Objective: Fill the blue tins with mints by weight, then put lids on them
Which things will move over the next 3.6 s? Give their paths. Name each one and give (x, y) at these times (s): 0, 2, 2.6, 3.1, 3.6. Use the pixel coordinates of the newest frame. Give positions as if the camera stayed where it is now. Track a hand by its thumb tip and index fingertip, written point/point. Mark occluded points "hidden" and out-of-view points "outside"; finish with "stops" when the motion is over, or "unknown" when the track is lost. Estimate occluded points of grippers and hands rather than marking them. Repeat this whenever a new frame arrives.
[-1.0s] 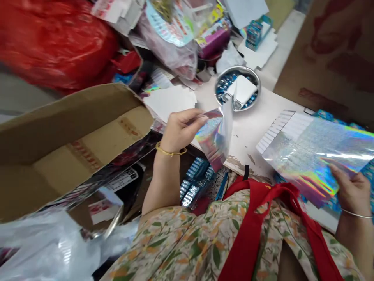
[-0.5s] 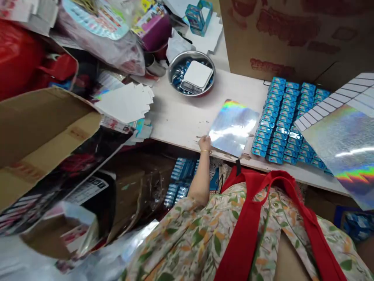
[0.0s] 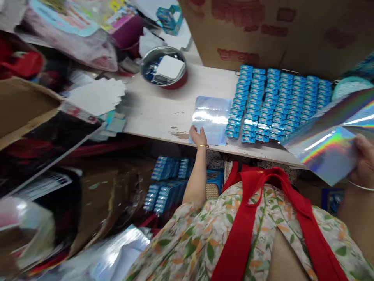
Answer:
small holographic sheet: (211, 120) hidden hidden (304, 86) (304, 86)
stack of holographic sheets with white tabs: (333, 137) (346, 100) (345, 93) (357, 88) (331, 105)
teal bowl of white mints: (352, 88) (352, 104) (366, 97) outside outside
left hand: (205, 128)/(201, 126) (352, 82)/(349, 60) (351, 82)/(339, 57) (372, 68)/(358, 37) (335, 85)/(322, 83)
right hand: (356, 138)/(368, 140) (354, 120)/(365, 123) outside (359, 96)/(357, 60) (328, 96)/(329, 101)

